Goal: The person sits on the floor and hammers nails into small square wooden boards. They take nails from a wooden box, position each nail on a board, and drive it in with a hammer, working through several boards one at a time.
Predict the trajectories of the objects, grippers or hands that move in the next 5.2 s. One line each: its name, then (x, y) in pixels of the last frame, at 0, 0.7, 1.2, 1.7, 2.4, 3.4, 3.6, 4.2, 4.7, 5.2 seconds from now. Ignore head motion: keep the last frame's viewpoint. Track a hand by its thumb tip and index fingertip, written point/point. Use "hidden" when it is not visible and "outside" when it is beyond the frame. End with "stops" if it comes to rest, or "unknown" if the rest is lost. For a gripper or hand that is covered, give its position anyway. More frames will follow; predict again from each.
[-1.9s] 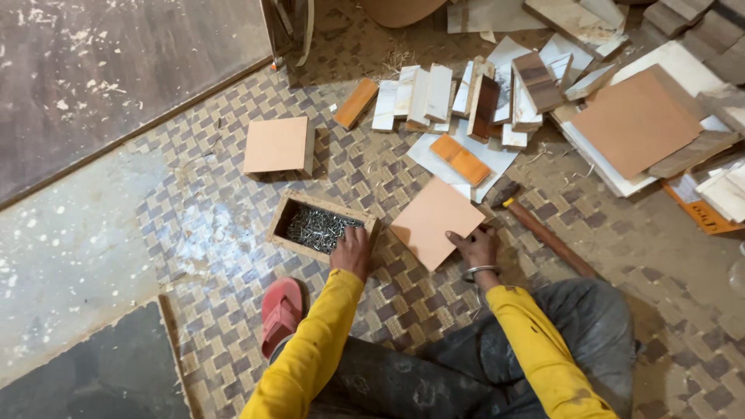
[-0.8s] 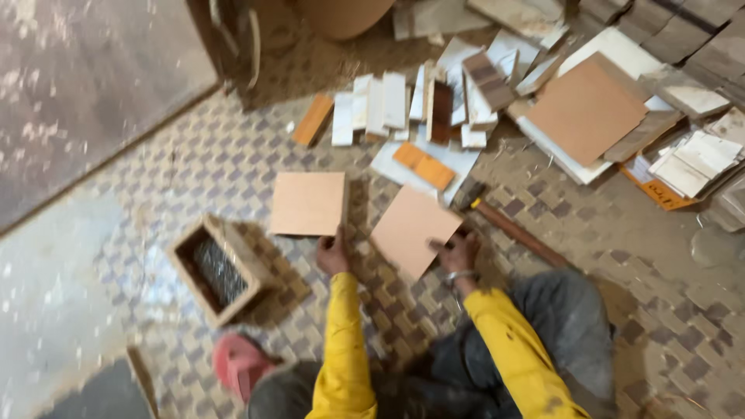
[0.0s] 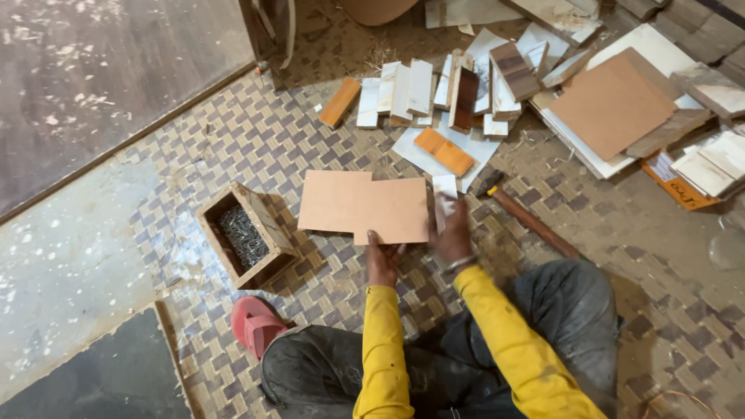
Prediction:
white laminated wood block: (445, 200) (445, 200) (445, 200) (445, 205) (435, 196) (437, 220) (436, 216) hidden hidden hidden
left hand: (366, 229)/(379, 225) (406, 220)/(389, 215) (394, 232)/(382, 232) (390, 226)/(395, 223) (419, 225)/(421, 225) (410, 227)/(409, 225) (412, 224)/(409, 217) (412, 227)/(410, 226) stops
right hand: (423, 218)/(430, 195) (423, 236)/(420, 198) (404, 204)/(412, 177) (437, 237)/(456, 201) (436, 226)/(450, 211) (451, 225)/(445, 200) (438, 262)/(445, 221) (427, 230)/(438, 217) (434, 230)/(439, 218) (433, 227)/(441, 213)

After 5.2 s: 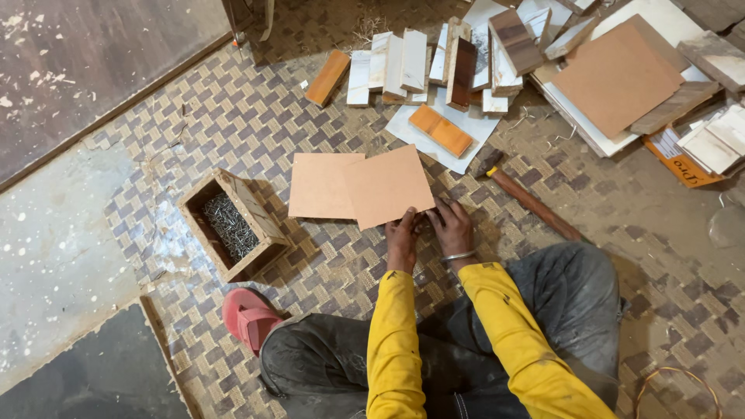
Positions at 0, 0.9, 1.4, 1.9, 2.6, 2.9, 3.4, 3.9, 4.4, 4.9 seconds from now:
handful of small nails: hidden hidden hidden hidden (221, 239) (325, 176) (340, 180) stops
left hand: (411, 208)/(406, 210) (413, 206)/(411, 204) (337, 213)/(319, 209) (245, 228)/(250, 224) (222, 230)/(217, 230) (324, 170)/(320, 171) (328, 177)/(327, 180) (416, 197)/(419, 189) (422, 198)/(421, 191) (421, 201)/(422, 195)

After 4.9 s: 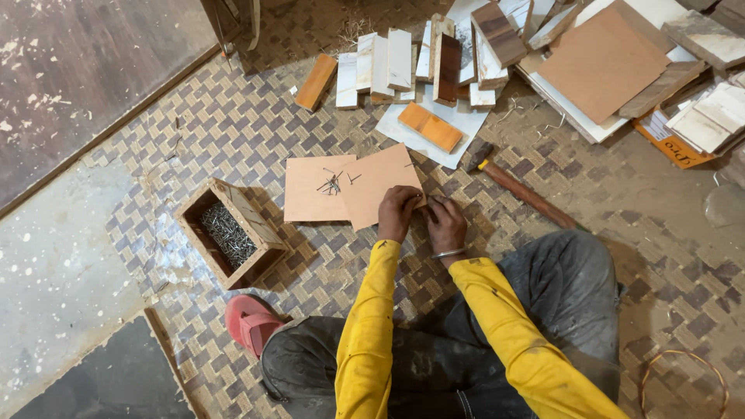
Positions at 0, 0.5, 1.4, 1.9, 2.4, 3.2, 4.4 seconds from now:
wooden-handled hammer: (520, 192) (520, 192) (520, 192) (520, 192) (524, 195) (494, 186) (487, 196)
right hand: (425, 208)/(430, 198) (431, 205)/(431, 197) (432, 206)/(432, 195) (431, 203)/(432, 196) (476, 192)/(483, 166) (445, 177)/(456, 172) (445, 188)/(455, 182)

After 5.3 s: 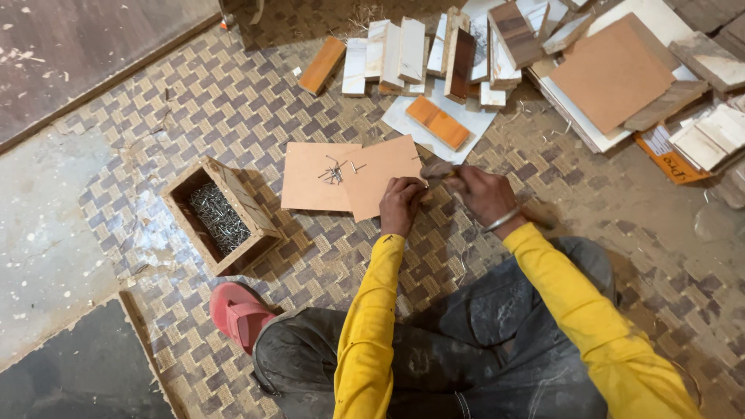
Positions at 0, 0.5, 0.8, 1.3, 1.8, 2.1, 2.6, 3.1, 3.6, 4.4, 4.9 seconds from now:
wooden-handled hammer: (489, 196) (488, 201) (486, 187) (487, 187) (496, 186) (498, 194) (496, 184) (497, 178) (499, 191) (519, 200) (513, 218)
left hand: (423, 192)/(423, 187) (422, 192)/(422, 187) (424, 192)/(424, 188) (424, 192)/(419, 172) (431, 204)/(410, 163) (431, 205)/(408, 162) (432, 206)/(408, 163) (430, 206)/(408, 163) (430, 205)/(407, 163) (423, 185)/(415, 166) (410, 147)/(396, 141)
right hand: (450, 182)/(458, 177) (454, 186)/(451, 179) (461, 171)/(462, 167) (453, 174)/(457, 167) (472, 181)/(483, 182) (474, 194)/(489, 187) (478, 183)/(492, 179) (484, 171)/(489, 167) (475, 178)/(477, 169) (490, 206)/(507, 197) (408, 192)/(419, 164)

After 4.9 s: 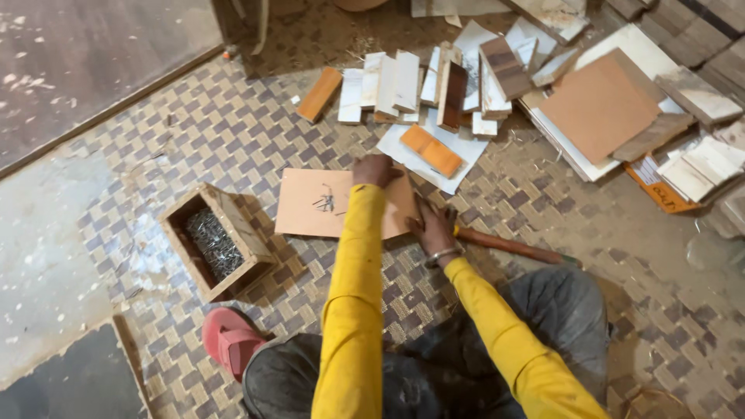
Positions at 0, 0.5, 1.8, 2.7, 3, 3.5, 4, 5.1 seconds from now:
left hand: (405, 173)/(392, 166) (405, 173)/(396, 166) (355, 192)/(353, 195) (400, 169)/(399, 158) (404, 169)/(403, 164) (401, 171)/(401, 167) (401, 172)/(401, 167) (405, 172)/(407, 165)
right hand: (403, 217)/(414, 189) (405, 187)/(408, 166) (407, 188)/(409, 176) (413, 185)/(415, 173) (414, 188)/(416, 175) (412, 191)/(414, 176) (414, 189)/(415, 174) (415, 182)/(419, 169)

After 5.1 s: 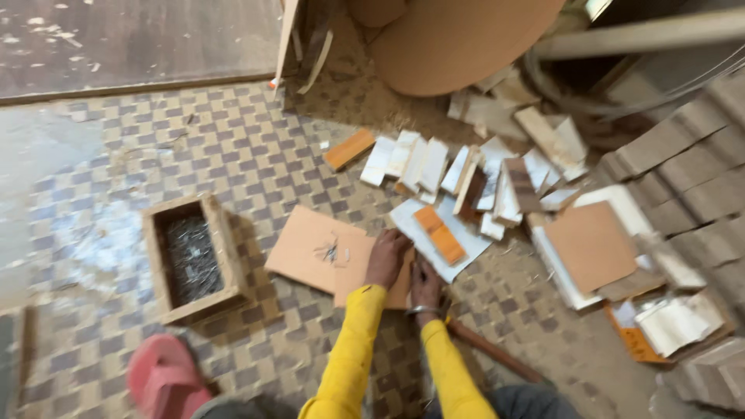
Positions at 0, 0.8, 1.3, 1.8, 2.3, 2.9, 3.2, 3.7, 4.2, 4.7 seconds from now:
wooden-handled hammer: (494, 350) (488, 344) (458, 267) (451, 273) (453, 279) (452, 274) (454, 276) (454, 280) (452, 276) (451, 275)
left hand: (408, 245)/(411, 240) (403, 246)/(408, 240) (397, 248)/(404, 243) (397, 246)/(403, 238) (403, 248)/(407, 242) (404, 247)/(405, 243) (406, 246)/(406, 242) (395, 248)/(402, 236) (390, 252)/(389, 218) (392, 255)/(389, 221)
right hand: (412, 257)/(418, 246) (457, 343)/(473, 324) (451, 270)/(460, 272) (439, 276)/(449, 275) (444, 276)/(454, 278) (446, 277)/(454, 278) (448, 278)/(454, 282) (444, 281)/(450, 279) (446, 276)/(453, 274) (445, 276)/(448, 270)

